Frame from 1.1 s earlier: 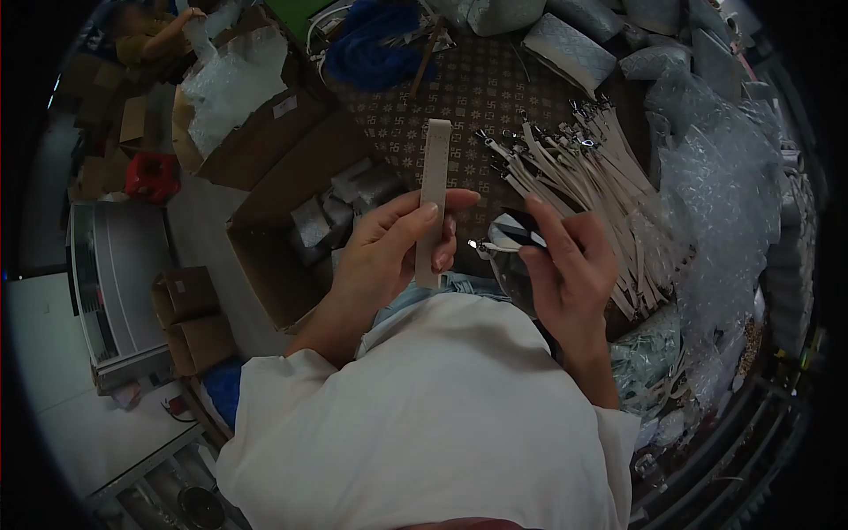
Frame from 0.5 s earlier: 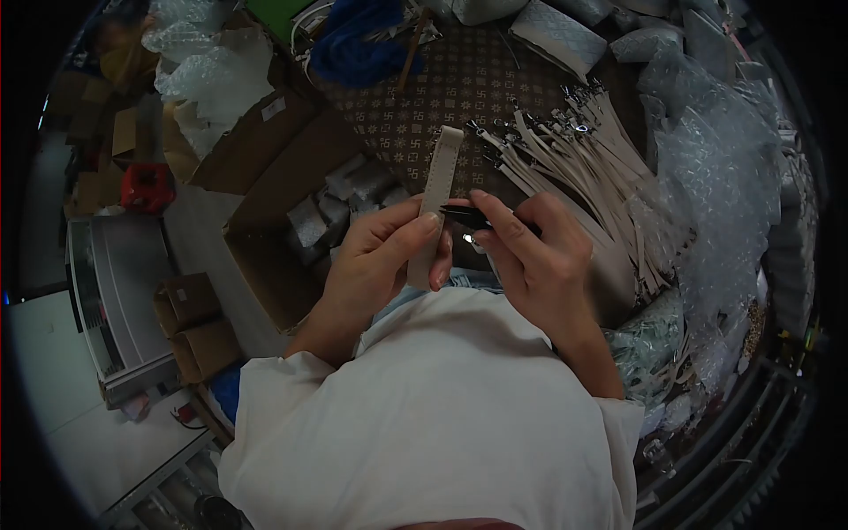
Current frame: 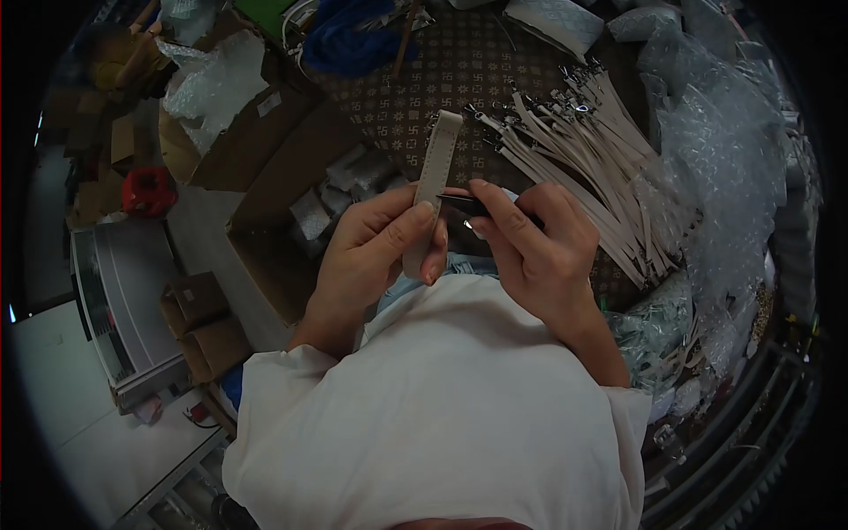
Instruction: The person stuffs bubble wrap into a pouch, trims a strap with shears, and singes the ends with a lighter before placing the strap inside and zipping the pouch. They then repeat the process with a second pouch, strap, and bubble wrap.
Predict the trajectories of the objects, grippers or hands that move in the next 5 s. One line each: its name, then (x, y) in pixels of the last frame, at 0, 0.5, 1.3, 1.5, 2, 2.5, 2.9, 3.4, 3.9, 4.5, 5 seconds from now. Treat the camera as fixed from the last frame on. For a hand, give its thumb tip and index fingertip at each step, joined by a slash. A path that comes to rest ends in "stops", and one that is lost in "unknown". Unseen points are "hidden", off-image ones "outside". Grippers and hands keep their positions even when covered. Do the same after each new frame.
beige strap with metal clasps: (432, 185) (480, 186) (499, 193) (489, 197) (459, 183) (489, 225) (468, 89) (525, 248) (551, 198) (580, 270) hidden
black thread shears: (472, 207) (531, 179) (529, 183) (621, 175) hidden hidden hidden hidden hidden hidden hidden
pale zippered pouch: (558, 269) (558, 269) (558, 269) (558, 269) (558, 269) (558, 269) (558, 269) (558, 269) (558, 269) (554, 232) (549, 232)
left hand: (418, 205)/(457, 192) (461, 206)/(481, 232) (490, 241)/(502, 232) (472, 242)/(487, 236) (451, 153)/(463, 141) (409, 149)/(450, 129) (247, 116)/(267, 147) (516, 273)/(525, 276) (482, 148)/(538, 183) (557, 269)/(545, 268) (545, 261)/(538, 253)
right hand: (481, 222)/(483, 189) (490, 183)/(480, 198) (486, 196)/(486, 201) (590, 170)/(577, 172) (538, 220)/(517, 204) (542, 232)/(514, 240) (628, 182)/(623, 143) (577, 235)/(573, 208) (549, 236)/(536, 218) (570, 250)/(573, 232) (570, 254)/(568, 249)

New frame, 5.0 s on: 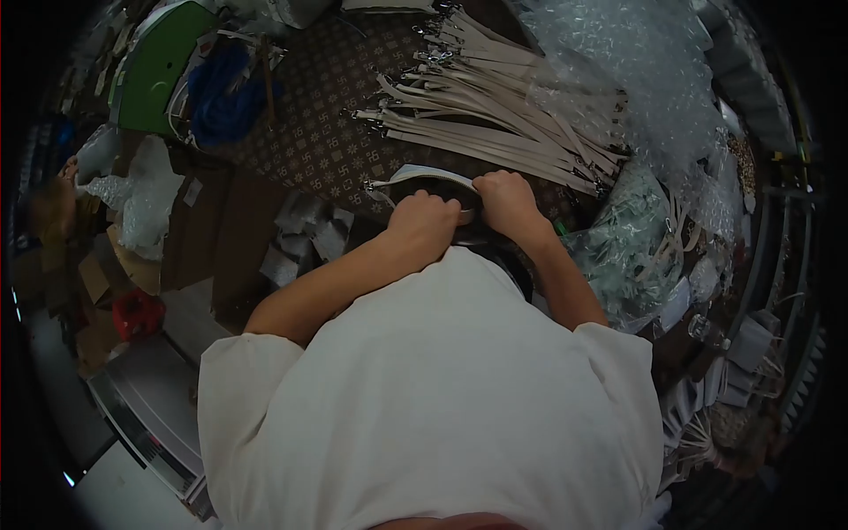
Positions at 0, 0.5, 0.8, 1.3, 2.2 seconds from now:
pale zippered pouch: (448, 189) (444, 182) (450, 183) (460, 202) (421, 213)
left hand: (455, 219)/(444, 215) (462, 210)/(462, 209) (448, 222)/(451, 217) (440, 206)/(444, 203) (346, 196)/(346, 189)
right hand: (486, 198)/(482, 194) (493, 194)/(488, 189) (493, 194)/(489, 190) (492, 195)/(489, 192) (368, 196)/(370, 193)

